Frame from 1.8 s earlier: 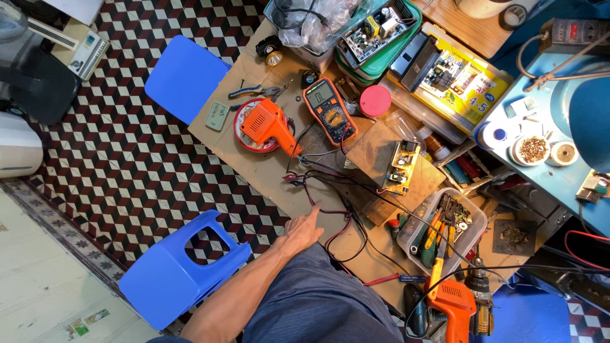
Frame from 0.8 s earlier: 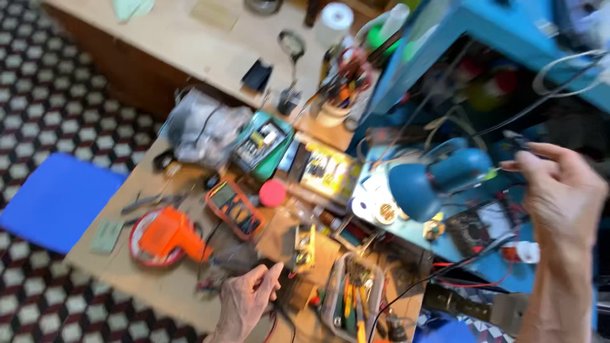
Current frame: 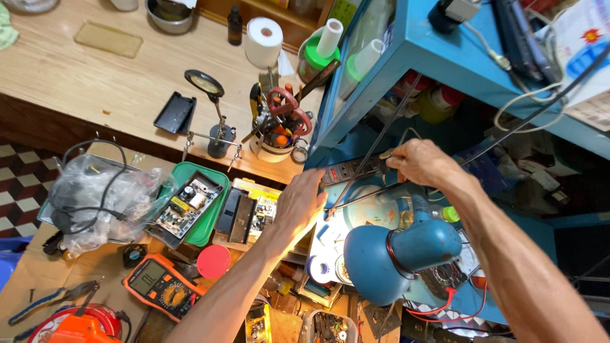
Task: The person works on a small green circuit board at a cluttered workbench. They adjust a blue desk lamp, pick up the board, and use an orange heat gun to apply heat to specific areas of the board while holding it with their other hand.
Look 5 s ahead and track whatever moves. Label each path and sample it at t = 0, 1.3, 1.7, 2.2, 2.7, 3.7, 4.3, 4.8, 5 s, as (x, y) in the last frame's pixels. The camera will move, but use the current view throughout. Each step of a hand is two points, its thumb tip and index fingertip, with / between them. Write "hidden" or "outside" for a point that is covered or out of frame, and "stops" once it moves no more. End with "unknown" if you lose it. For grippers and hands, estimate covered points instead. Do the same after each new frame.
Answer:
black power plug with cord: (385, 162) (433, 264) (392, 285) (376, 273) (367, 265) hidden hidden (403, 314) (401, 318)
round white tin of small metal bits: (339, 270) (339, 270) (339, 270) (339, 270) (339, 269) (355, 287) (382, 278) (390, 271) (390, 271)
blue solder spool with green and white label: (321, 268) (321, 268) (321, 268) (321, 268) (321, 268) (321, 268) (321, 268) (337, 267) (344, 266)
left hand: (323, 196)/(318, 172) (382, 202)/(388, 180) (324, 285)/(321, 250) (330, 284)/(333, 265) (329, 282)/(329, 252) (324, 245)/(325, 229) (327, 248)/(327, 225) (341, 281)/(345, 252) (351, 274)/(355, 243)
right hand: (389, 160)/(389, 162) (444, 272)/(438, 263) (394, 301)/(387, 284) (345, 275)/(364, 269) (335, 272)/(357, 265) (342, 290)/(366, 291) (372, 284)/(390, 282) (380, 322)/(386, 311) (378, 329)/(384, 317)

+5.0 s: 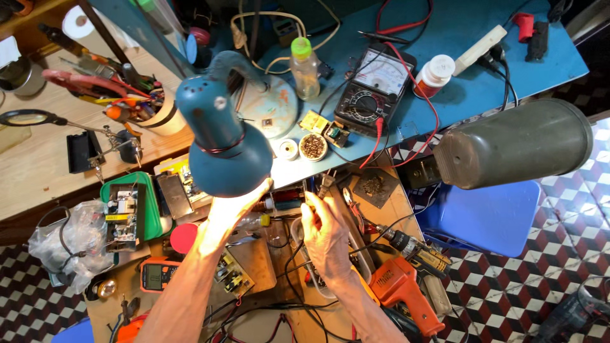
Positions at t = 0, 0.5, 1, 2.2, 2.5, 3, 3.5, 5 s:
blue desk lamp: (222, 143) (222, 143) (222, 143) (248, 153) (268, 139) (270, 138) (251, 149) (270, 178)
black power plug with cord: (326, 183) (326, 149) (324, 143) hidden hidden hidden hidden hidden
blue solder spool with green and white label: (265, 172) (283, 160) (296, 151) hidden hidden (249, 184) stops
left hand: (269, 174)/(256, 145) (296, 169)/(279, 138) (305, 161)/(290, 129) (257, 189)/(240, 167) (245, 187)/(225, 167) (239, 175)/(238, 170) (230, 157)/(242, 151) (233, 174)/(235, 158)
right hand: (304, 206)/(307, 192) (310, 175)/(314, 160) (315, 164)/(315, 155) (278, 141)/(281, 127) (288, 158)/(294, 150) (280, 159)/(290, 153) (251, 120)/(263, 110) (261, 122)/(269, 115)

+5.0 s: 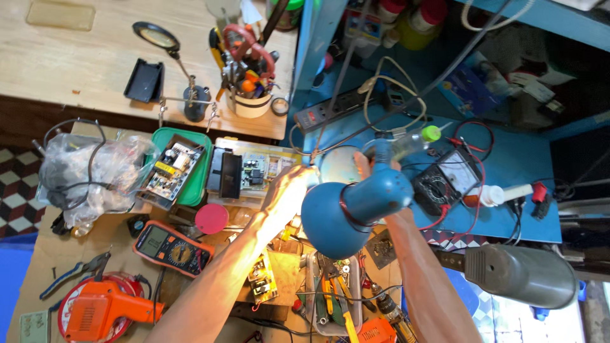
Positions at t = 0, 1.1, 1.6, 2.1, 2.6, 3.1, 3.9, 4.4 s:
black power plug with cord: hidden (375, 86) (334, 96) (335, 99) (331, 101) (325, 108) (314, 121) (317, 122)
left hand: (306, 185)/(314, 172) (318, 148)/(312, 129) (308, 130)/(290, 105) (308, 128)/(292, 106) (309, 129)/(293, 106) (307, 133)/(292, 112) (299, 141)/(285, 123) (303, 140)/(286, 123)
right hand: (358, 157)/(364, 153) (374, 90)/(376, 79) (336, 100)/(332, 97) (335, 98)/(338, 102) (327, 100)/(338, 108) (322, 107)/(332, 116) (309, 118)/(322, 123) (314, 125)/(323, 115)

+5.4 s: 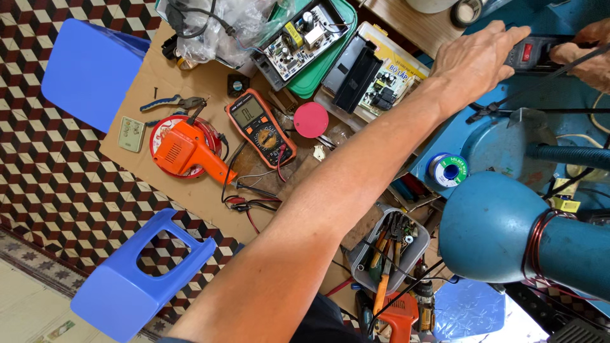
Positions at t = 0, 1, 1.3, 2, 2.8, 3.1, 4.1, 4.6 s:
small green circuit board with yellow component side: (339, 207) (339, 207) (339, 207) (339, 207) (339, 207) (339, 207) (329, 199) (317, 196)
left hand: (511, 70)/(528, 25) (326, 195)/(336, 160) (277, 251)/(279, 243) (252, 207)/(252, 201) (236, 198)/(227, 200) (294, 202)/(305, 191) (317, 183)/(344, 190) (306, 197)/(326, 187)
right hand: (549, 54)/(562, 54) outside/(551, 337) (376, 334)/(370, 316) (309, 294)/(314, 280) (300, 267)/(299, 253) (310, 261)/(309, 247) (340, 251)/(335, 240) (338, 247)/(335, 236)

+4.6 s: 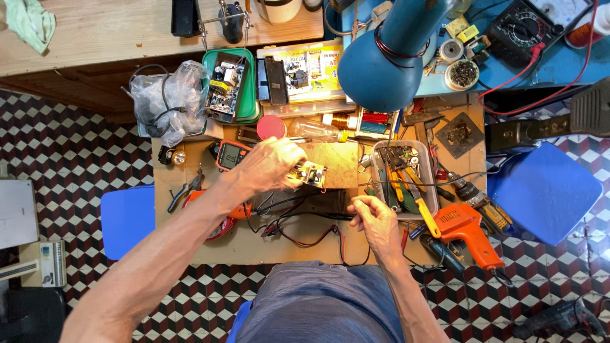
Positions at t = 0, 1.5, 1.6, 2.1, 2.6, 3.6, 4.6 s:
small green circuit board with yellow component side: (307, 173) (309, 160) (310, 160) (315, 157) (332, 156) stops
left hand: (299, 179)/(303, 159) (299, 135)/(299, 148) (298, 134)/(299, 147) (300, 129)/(301, 151) (316, 128)/(318, 151) (310, 126)/(315, 154) (317, 154)/(323, 153)
right hand: (356, 201)/(351, 200) (360, 180)/(353, 179) (362, 177)/(354, 176) (368, 171)/(361, 168) (368, 161)/(363, 153) (362, 167)/(360, 164) (342, 186)/(340, 187)

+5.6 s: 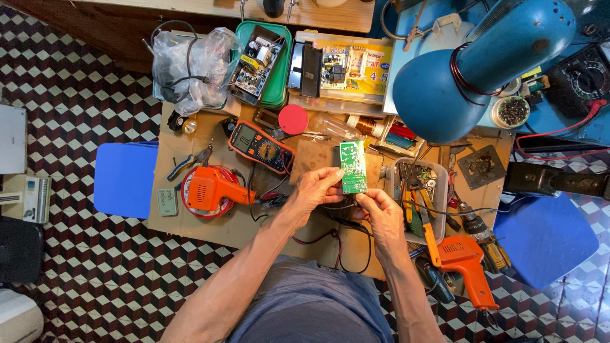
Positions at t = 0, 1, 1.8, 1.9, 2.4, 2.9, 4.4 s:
small green circuit board with yellow component side: (353, 167) (352, 168) (354, 166) (354, 166) (354, 166) (355, 166) (417, 155)
left hand: (339, 172)/(347, 174) (341, 186)/(345, 174) (342, 184)/(350, 175) (342, 184)/(349, 174) (341, 188)/(348, 175) (341, 186)/(347, 174) (385, 146)/(388, 127)
right hand: (360, 196)/(357, 195) (357, 197)/(353, 196) (360, 196)/(356, 194) (360, 196)/(356, 194) (359, 197)/(355, 195) (360, 195)/(355, 194) (443, 157)/(438, 152)

